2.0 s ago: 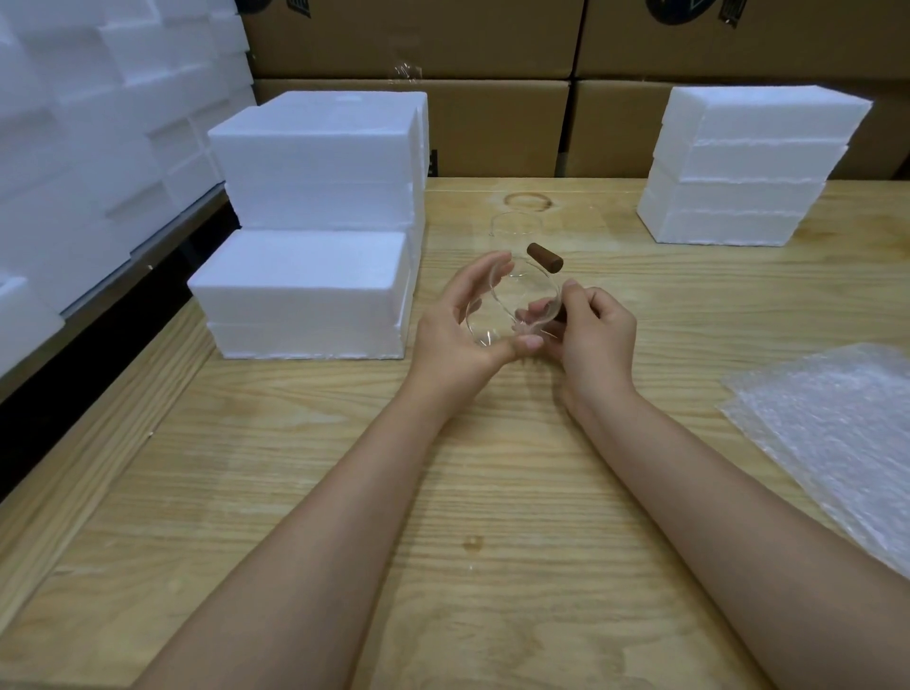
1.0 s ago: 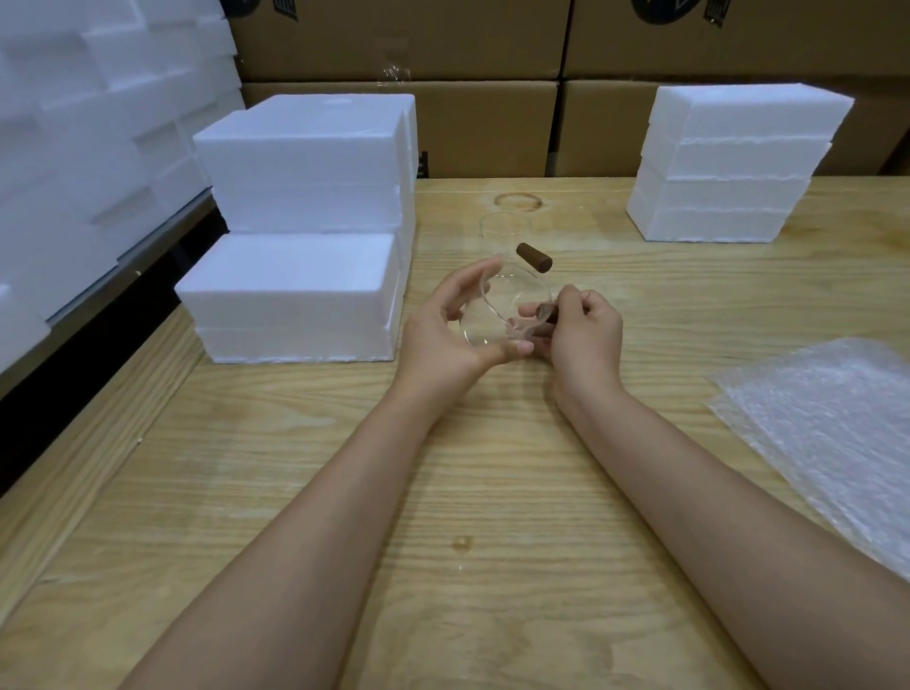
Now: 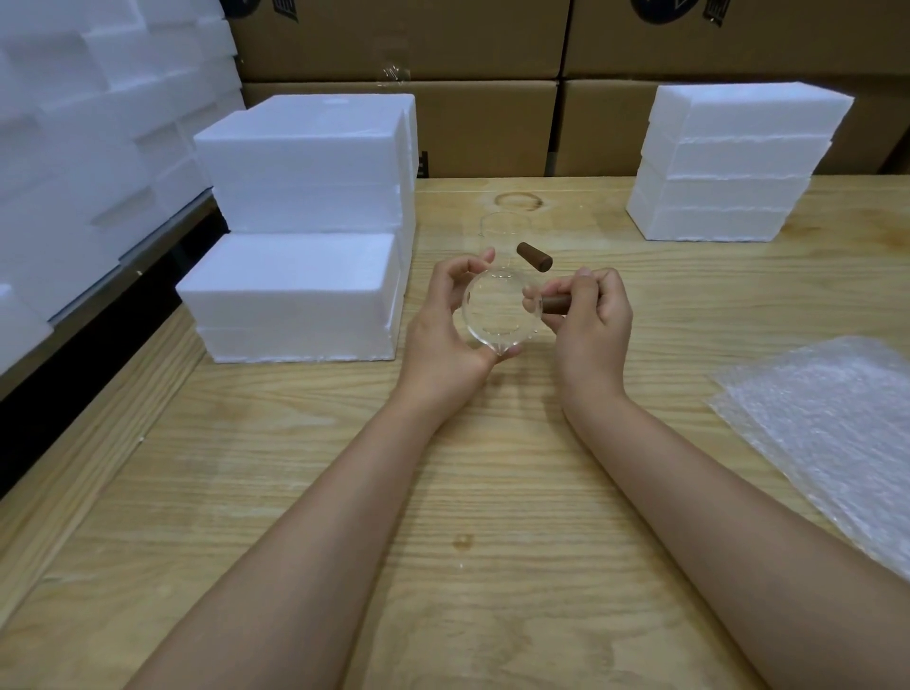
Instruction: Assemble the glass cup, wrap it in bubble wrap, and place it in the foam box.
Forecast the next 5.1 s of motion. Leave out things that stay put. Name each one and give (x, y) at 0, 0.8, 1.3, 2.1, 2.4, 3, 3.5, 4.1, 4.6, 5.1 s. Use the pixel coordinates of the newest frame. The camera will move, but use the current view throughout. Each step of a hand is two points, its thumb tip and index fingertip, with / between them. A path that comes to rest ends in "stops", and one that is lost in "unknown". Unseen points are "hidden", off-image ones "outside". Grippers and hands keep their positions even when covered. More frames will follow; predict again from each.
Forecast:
glass cup with wooden handle: (503, 307) (491, 315) (496, 324) (523, 352) (538, 365) (534, 373) (534, 373) (531, 377) (555, 300) (583, 315)
bubble wrap pouch: (829, 430) (829, 430) (829, 430) (826, 399) (677, 161) (511, 286) (531, 295) (539, 302) (562, 306) (592, 321)
left hand: (525, 351)/(485, 277) (523, 343)/(475, 295) (525, 357)/(481, 303) (554, 387)/(521, 316) (568, 403)/(545, 332) (486, 294)/(459, 298) (465, 302)/(483, 271) (469, 308)/(483, 267) (494, 300)/(510, 254) (578, 320)/(612, 279)
right hand: (580, 271)/(560, 289) (546, 291)/(543, 301) (583, 277)/(594, 291) (863, 160)/(879, 173) (795, 123)/(793, 140) (622, 267)/(611, 265) (626, 287)/(651, 261) (618, 366)/(599, 375) (639, 293)/(637, 277) (627, 300)/(629, 285)

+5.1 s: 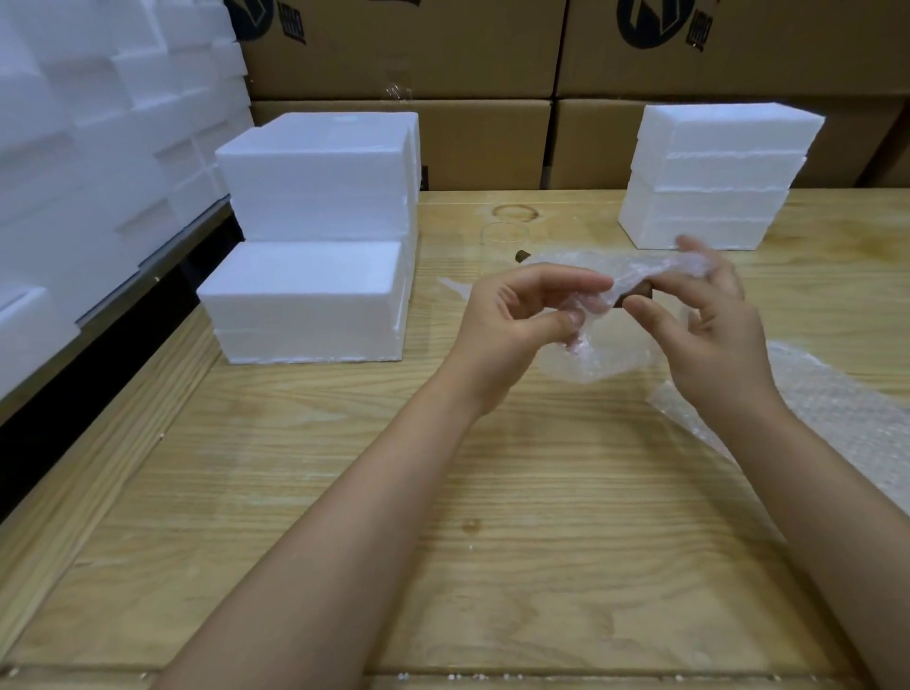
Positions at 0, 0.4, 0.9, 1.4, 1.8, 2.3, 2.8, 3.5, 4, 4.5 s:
glass cup with wooden handle: (580, 313) (590, 294) (566, 298) (507, 297) (489, 301) (512, 313) (525, 335) (535, 337) (534, 344) (546, 333)
bubble wrap pouch: (590, 306) (616, 303) (603, 312) (561, 318) (561, 277) (582, 258) (583, 272) (539, 317) (543, 346) (549, 331)
left hand: (575, 318)/(606, 279) (500, 270)/(447, 210) (543, 330)/(530, 286) (563, 300)/(525, 275) (531, 294)/(506, 281) (528, 288)/(522, 283) (521, 316)/(522, 300) (542, 342)/(553, 320) (508, 327)/(535, 302) (551, 341)/(546, 289)
right hand: (620, 300)/(621, 285) (674, 287)/(648, 280) (648, 309)/(656, 317) (567, 364)/(556, 343) (724, 233)/(726, 217) (597, 276)/(592, 278) (593, 281)/(607, 269) (539, 339)/(524, 290) (526, 323)/(503, 289) (557, 313)/(537, 283)

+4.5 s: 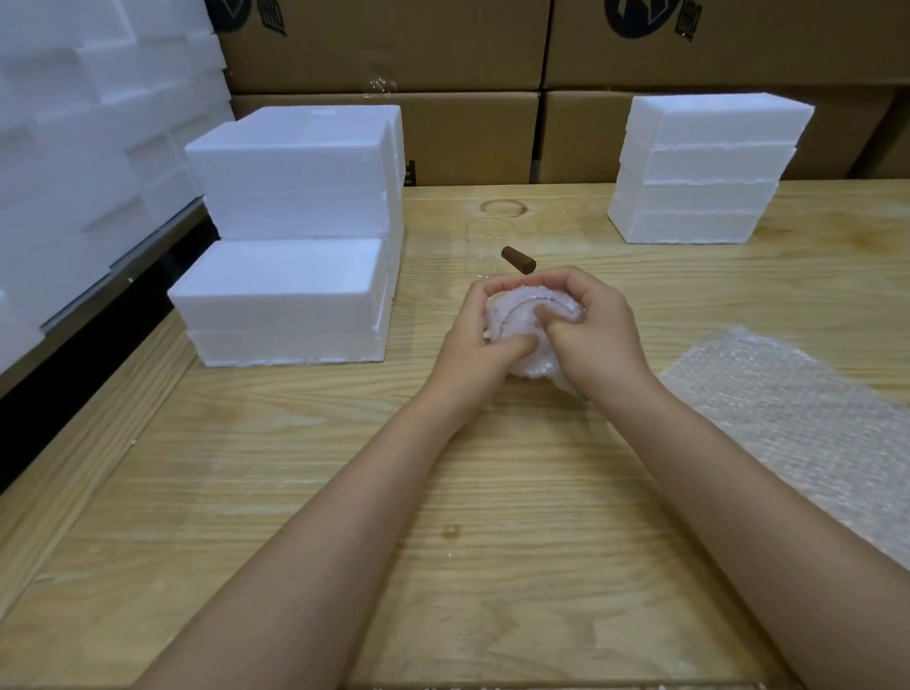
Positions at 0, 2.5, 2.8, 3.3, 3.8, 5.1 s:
glass cup with wooden handle: (529, 331) (468, 329) stops
bubble wrap pouch: (532, 330) (486, 302) stops
white foam box lid: (718, 120) (718, 120) (718, 120) (718, 120) (718, 120) (579, 342)
white foam box tray: (710, 162) (710, 162) (710, 162) (710, 162) (710, 162) (571, 461)
pair of stacked white foam trays: (694, 211) (694, 211) (692, 203) (712, 245) stops
left hand: (535, 340)/(529, 287) (647, 253)/(606, 212) (640, 260)/(621, 221) (630, 301)/(619, 275) (647, 192)/(609, 168) (423, 343)/(414, 404)
right hand: (541, 311)/(519, 280) (750, 229)/(794, 214) (745, 233)/(760, 229) (768, 276)/(780, 267) (901, 165)/(893, 155) (732, 339)/(749, 392)

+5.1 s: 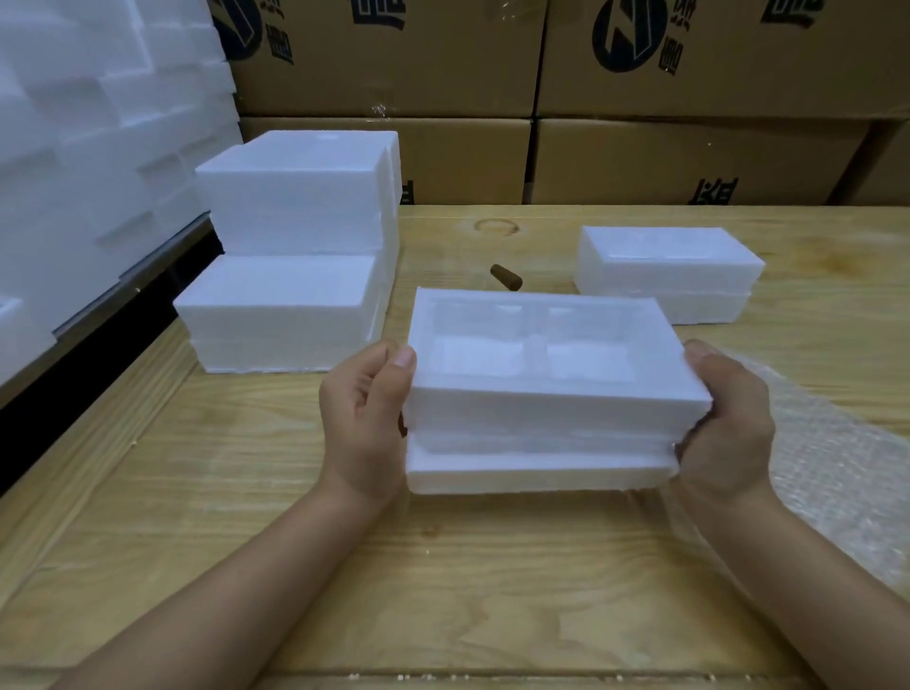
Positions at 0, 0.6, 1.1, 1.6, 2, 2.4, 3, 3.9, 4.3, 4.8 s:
glass cup with wooden handle: (455, 342) (455, 342) (455, 342) (455, 342) (455, 342) (465, 311) (480, 270) (487, 277) (478, 298) (469, 325)
bubble wrap pouch: (470, 318) (470, 318) (470, 318) (470, 318) (470, 318) (471, 311) (487, 270) (491, 275) (483, 296) (478, 322)
white foam box lid: (547, 356) (513, 344) (563, 429) (531, 483) stops
white foam box tray: (540, 465) (513, 429) (504, 378) stops
left hand: (406, 353)/(396, 409) (410, 350)/(397, 373) (409, 356)/(383, 389) (432, 413)/(378, 421) (425, 285)/(422, 293) (436, 273)/(448, 324) (448, 302)/(442, 250) (448, 295)/(442, 274) (447, 295)/(453, 281) (432, 372)/(436, 313)
right hand: (689, 356)/(703, 404) (616, 332)/(595, 320) (662, 339)/(662, 346) (615, 438)/(628, 408) (588, 289)/(604, 304) (507, 320)/(533, 337) (538, 279)/(534, 271) (553, 261)/(558, 296) (545, 272)/(568, 316) (531, 314)/(540, 308)

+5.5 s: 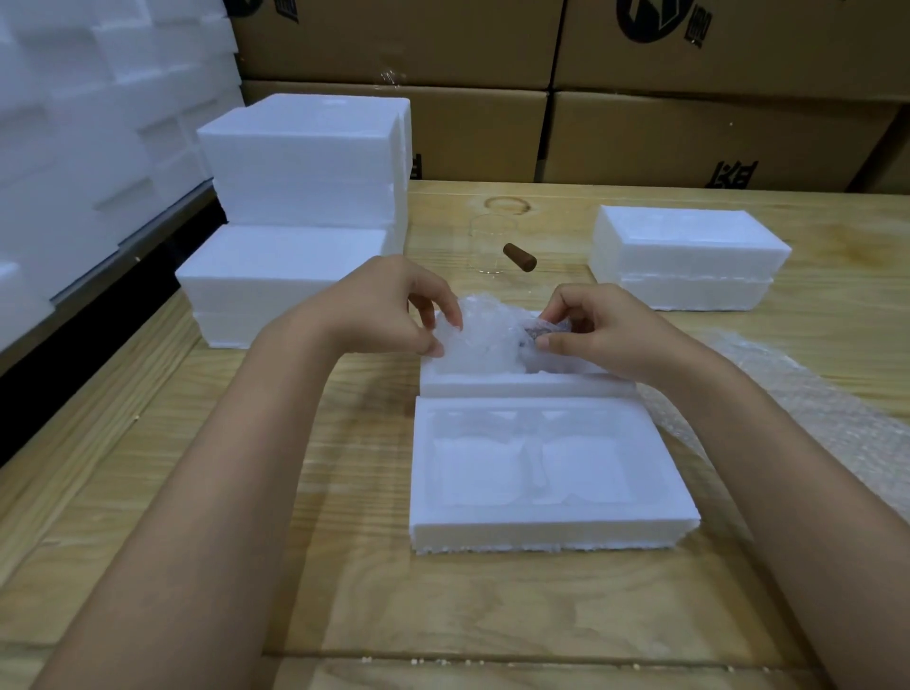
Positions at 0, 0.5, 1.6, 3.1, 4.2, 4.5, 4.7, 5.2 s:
white foam box lid: (546, 469) (546, 469) (531, 236) (533, 322) (534, 288) (361, 176) (265, 171) (261, 185)
white foam box tray: (526, 370) (526, 370) (526, 370) (528, 397) (529, 356) (364, 264) (277, 248) (272, 250)
left hand: (445, 347)/(464, 327) (417, 330)/(354, 365) (428, 199)/(462, 209) (456, 365)/(437, 324) (426, 364)/(423, 250) (233, 164)/(243, 121) (161, 159)/(160, 119) (168, 182)/(163, 141)
right hand: (533, 340)/(548, 335) (645, 326)/(670, 389) (628, 190)/(601, 233) (615, 365)/(619, 306) (618, 357)/(627, 257) (455, 273)/(485, 153) (364, 259)/(389, 143) (340, 259)/(360, 155)

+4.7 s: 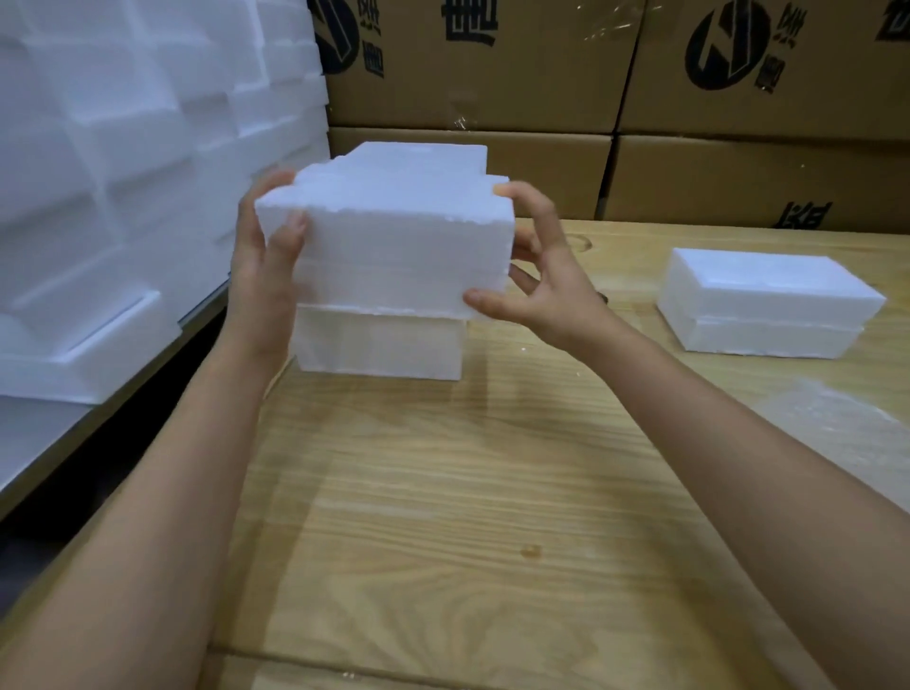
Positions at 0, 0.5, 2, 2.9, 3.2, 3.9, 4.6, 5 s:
glass cup with wooden handle: (558, 277) (558, 277) (551, 322) (569, 364) (569, 371) (566, 372) (559, 358) (572, 367)
left hand: (304, 211)/(300, 175) (293, 226)/(292, 191) (572, 365)/(499, 283) (585, 404)/(568, 326) (577, 398)/(570, 326) (583, 396)/(575, 326) (572, 406)/(557, 321) (565, 402)/(575, 333)
right hand: (462, 299)/(493, 195) (433, 296)/(460, 204) (636, 313)/(623, 314) (599, 325)/(606, 358) (573, 321)/(605, 361) (577, 323)/(603, 357) (556, 390)/(581, 346) (532, 376)/(594, 349)

